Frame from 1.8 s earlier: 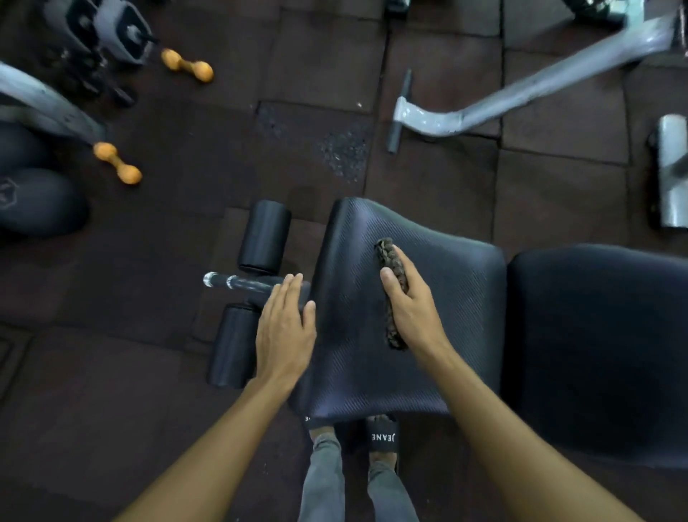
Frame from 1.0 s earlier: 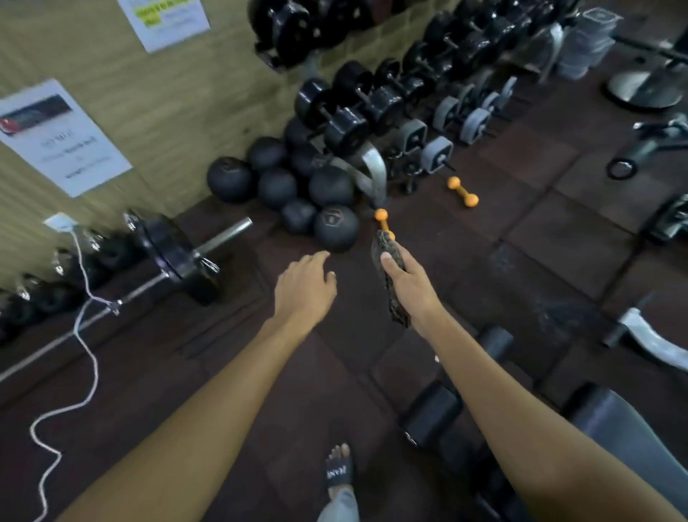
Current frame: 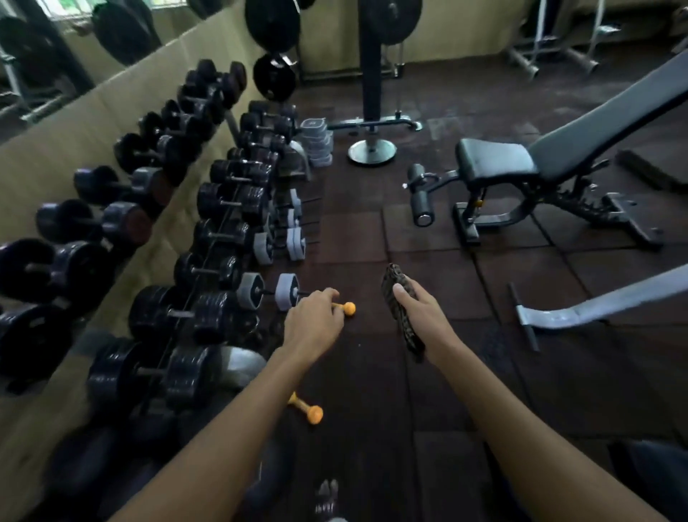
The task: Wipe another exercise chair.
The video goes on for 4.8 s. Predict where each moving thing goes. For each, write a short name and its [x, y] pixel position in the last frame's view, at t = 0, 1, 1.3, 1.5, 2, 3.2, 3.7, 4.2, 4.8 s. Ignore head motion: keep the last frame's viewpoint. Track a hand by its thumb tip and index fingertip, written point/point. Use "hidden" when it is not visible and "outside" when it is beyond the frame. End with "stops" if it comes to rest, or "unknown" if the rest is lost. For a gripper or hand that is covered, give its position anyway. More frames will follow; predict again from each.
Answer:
dark grey folded rag: [401, 310] [678, 187] outside outside outside outside outside outside outside
left hand: [338, 305]/[336, 291] [638, 162]/[642, 163] outside outside outside outside outside outside outside
right hand: [393, 286]/[389, 277] outside outside outside outside outside outside outside outside

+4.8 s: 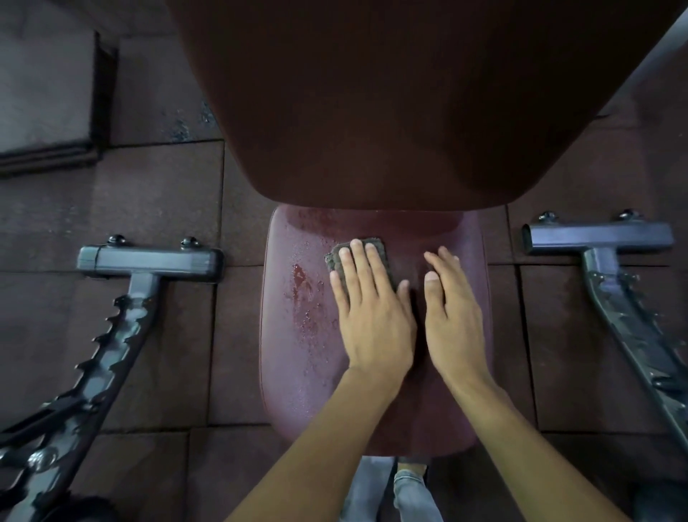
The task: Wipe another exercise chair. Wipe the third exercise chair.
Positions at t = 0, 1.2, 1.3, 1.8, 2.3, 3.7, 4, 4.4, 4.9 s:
dark grey folded rag: [359, 260] [292, 280] [324, 322] [295, 372] [300, 320] [326, 305] [26, 516] outside outside
left hand: [396, 281]/[363, 251] [315, 300]/[286, 268] [352, 351]/[330, 310] [325, 392]/[298, 357] [320, 335]/[293, 305] [268, 354]/[250, 320] outside outside outside
right hand: [433, 275]/[429, 252] [419, 289]/[418, 260] [417, 289]/[418, 259] [426, 302]/[426, 265] [431, 300]/[424, 265] [330, 324]/[335, 282] outside/[23, 473] outside outside

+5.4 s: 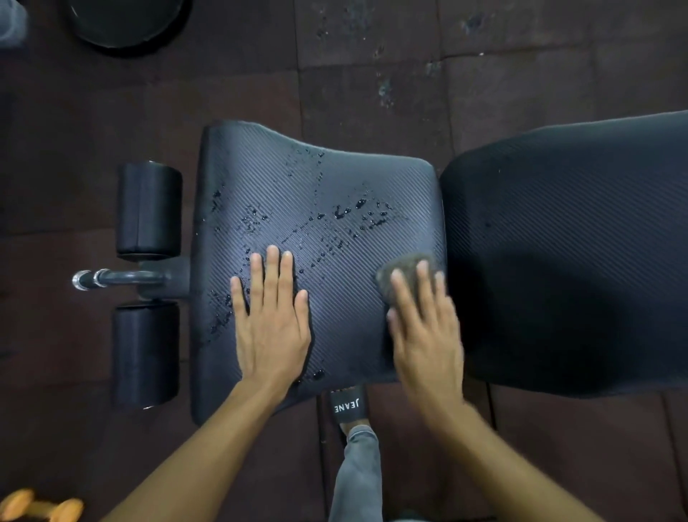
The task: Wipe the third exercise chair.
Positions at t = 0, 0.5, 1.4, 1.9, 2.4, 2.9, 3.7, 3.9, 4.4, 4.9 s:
dark grey folded rag: [406, 282] [421, 215] [366, 150] [300, 167] [272, 136] [298, 152] [212, 126] [221, 230] [246, 178] [294, 225]
left hand: [296, 292]/[277, 255] [287, 251]/[264, 215] [280, 233]/[263, 198] [277, 217]/[259, 186] [307, 151]/[273, 118] [338, 184]/[329, 144] [236, 135]/[205, 109] [198, 180]/[183, 187] [270, 193]/[246, 158] [336, 250]/[311, 212]
right hand: [394, 311]/[401, 274] [408, 239]/[420, 209] [361, 172]/[368, 141] [311, 155]/[315, 126] [373, 183]/[379, 151] [375, 183]/[379, 151] [325, 203]/[330, 168] [326, 203]/[330, 169] [333, 197]/[328, 166] [377, 220]/[372, 193]

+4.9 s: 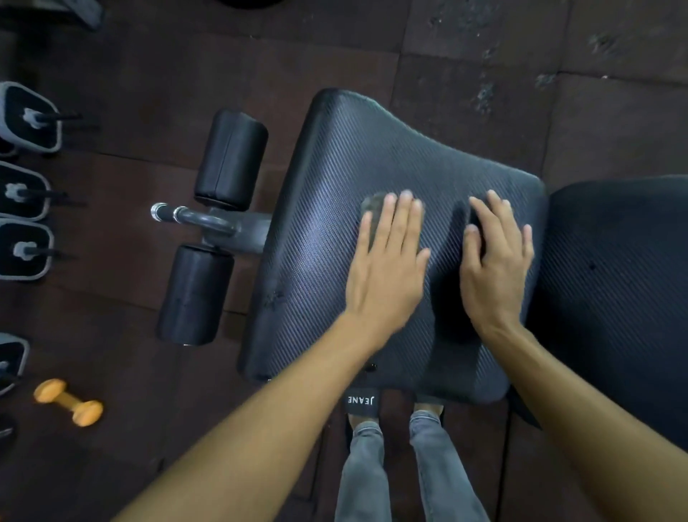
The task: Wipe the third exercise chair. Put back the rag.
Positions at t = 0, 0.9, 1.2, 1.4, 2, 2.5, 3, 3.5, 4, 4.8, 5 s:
dark grey folded rag: [385, 213] [367, 251] [314, 308] [389, 286] [270, 331] [270, 316] [383, 267] [362, 254] [361, 253] hidden hidden
left hand: [421, 249]/[407, 204] [387, 278]/[371, 233] [348, 332]/[319, 293] [430, 325]/[418, 281] [313, 342]/[272, 315] [280, 307]/[241, 294] [389, 269]/[360, 231] [301, 284]/[281, 251] [281, 293]/[266, 259] unknown
right hand: [474, 229]/[475, 200] [469, 299]/[472, 263] [467, 301]/[473, 263] [466, 300]/[474, 263] [392, 258]/[398, 223] [391, 260]/[397, 223] [427, 265]/[434, 234] [334, 281]/[359, 239] [358, 262]/[370, 223] unknown

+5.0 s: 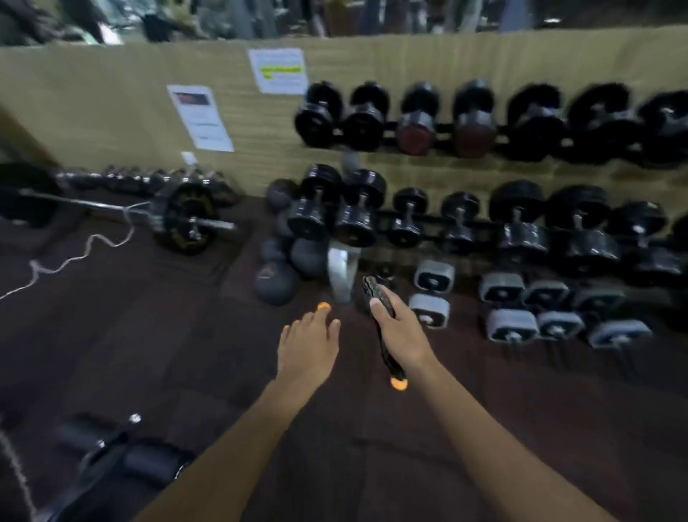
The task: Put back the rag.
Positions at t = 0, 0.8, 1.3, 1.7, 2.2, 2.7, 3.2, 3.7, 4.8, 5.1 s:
dark grey folded rag: [383, 327] [107, 192] [9, 176] outside outside outside outside outside outside outside
left hand: [335, 319]/[328, 306] [62, 205]/[67, 218] outside outside outside outside outside outside outside outside
right hand: [373, 297]/[375, 284] [82, 179]/[80, 180] outside outside outside outside outside outside outside outside

